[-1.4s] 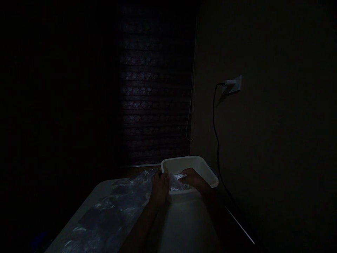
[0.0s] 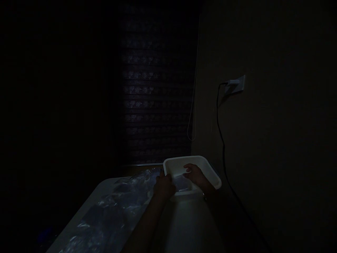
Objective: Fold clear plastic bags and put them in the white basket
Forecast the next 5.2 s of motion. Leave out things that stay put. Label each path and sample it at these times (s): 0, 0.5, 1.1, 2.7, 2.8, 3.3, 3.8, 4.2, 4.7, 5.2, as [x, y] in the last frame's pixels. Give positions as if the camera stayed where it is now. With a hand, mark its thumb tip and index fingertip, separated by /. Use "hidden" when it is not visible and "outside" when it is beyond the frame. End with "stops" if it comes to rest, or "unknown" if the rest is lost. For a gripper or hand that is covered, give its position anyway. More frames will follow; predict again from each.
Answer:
clear plastic bag: [181, 183] [178, 184] [178, 184] [179, 186] [179, 186] [179, 186] [180, 184] [181, 184] [182, 185] [177, 176]
left hand: [171, 187]/[172, 182] [172, 187]/[172, 182] [171, 186]/[171, 184] [171, 189]/[171, 183] [171, 188]/[171, 183] [170, 185]/[170, 183] [178, 178]/[177, 179] [181, 185]/[177, 189] [180, 188]/[176, 190] [169, 179]/[173, 177]
right hand: [185, 175]/[183, 169] [181, 187]/[177, 181] [184, 182]/[179, 181] unknown

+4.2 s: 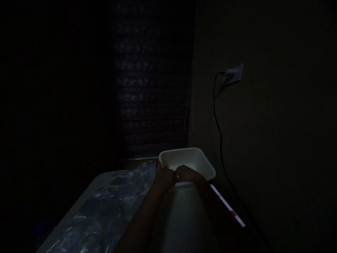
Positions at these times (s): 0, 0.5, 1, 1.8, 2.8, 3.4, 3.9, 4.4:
clear plastic bag: [177, 175] [178, 176] [173, 168] [152, 204] [157, 205] [158, 211] [159, 212] [161, 205]
left hand: [177, 176]/[173, 180] [175, 178]/[172, 181] [164, 170]/[169, 168] [142, 204]/[145, 197] [145, 208]/[148, 208] [150, 207]/[153, 207] [149, 211]/[152, 209] [146, 201]/[149, 205]
right hand: [174, 175]/[174, 175] [175, 175]/[175, 175] [179, 164]/[176, 164] [162, 208]/[158, 205] [169, 208]/[163, 196] [161, 221]/[156, 203] [166, 203]/[163, 205] unknown

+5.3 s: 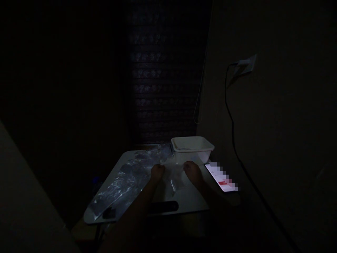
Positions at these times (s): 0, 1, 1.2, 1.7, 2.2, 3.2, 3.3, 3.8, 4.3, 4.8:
clear plastic bag: [174, 176] [180, 183] [181, 183] [182, 180] [182, 182] [180, 187] [180, 187] [178, 187] [187, 188] [186, 185]
left hand: [163, 167]/[165, 172] [169, 180]/[169, 175] [172, 179]/[170, 176] [169, 180]/[167, 177] [173, 182]/[172, 178] [170, 175]/[167, 173] [169, 176]/[165, 174] [166, 171]/[164, 168] [179, 185]/[179, 184] [184, 188]/[179, 179]
right hand: [186, 166]/[183, 168] [192, 174]/[187, 172] [191, 174]/[186, 171] [190, 171]/[185, 168] [186, 172]/[182, 169] [187, 174]/[182, 172] [187, 174]/[183, 172] [187, 175]/[182, 174] [193, 168]/[191, 167] [193, 176]/[192, 177]

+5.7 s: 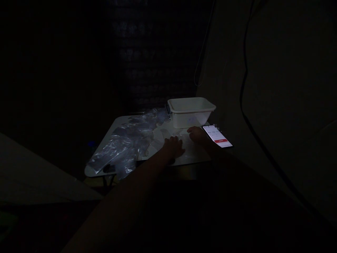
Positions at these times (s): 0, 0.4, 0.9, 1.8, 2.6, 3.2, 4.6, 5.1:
clear plastic bag: [182, 143] [184, 142] [185, 141] [185, 142] [183, 142] [178, 140] [169, 144] [177, 143]
left hand: [186, 151]/[182, 143] [184, 148]/[182, 144] [186, 152]/[185, 147] [186, 151]/[184, 148] [186, 151]/[184, 142] [163, 140]/[160, 140] unknown

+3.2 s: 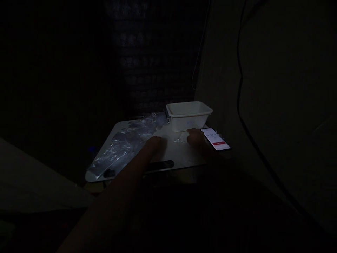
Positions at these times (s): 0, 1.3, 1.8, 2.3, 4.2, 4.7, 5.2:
clear plastic bag: [177, 143] [169, 148] [176, 147] [182, 148] [178, 141] [177, 143] [177, 145]
right hand: [190, 136]/[188, 132] [173, 148]/[175, 147] [185, 138]/[185, 140] [190, 136]/[189, 139] [188, 144]/[187, 145] [189, 143]/[190, 147] [190, 144]/[187, 142]

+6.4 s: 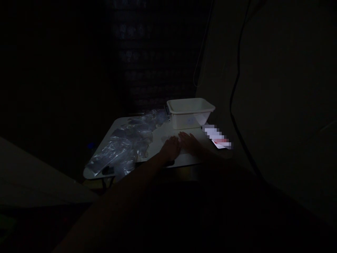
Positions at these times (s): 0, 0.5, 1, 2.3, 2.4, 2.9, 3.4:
left hand: [180, 146]/[178, 140] [178, 144]/[173, 137] [181, 148]/[177, 139] [177, 144]/[173, 137] [180, 146]/[176, 139] [172, 145]/[169, 138] [191, 153]/[190, 155]
right hand: [180, 143]/[178, 137] [195, 140]/[191, 136] [179, 144]/[177, 139] [186, 142]/[183, 137] [182, 143]/[179, 137] [196, 141]/[192, 137] [194, 136]/[192, 132]

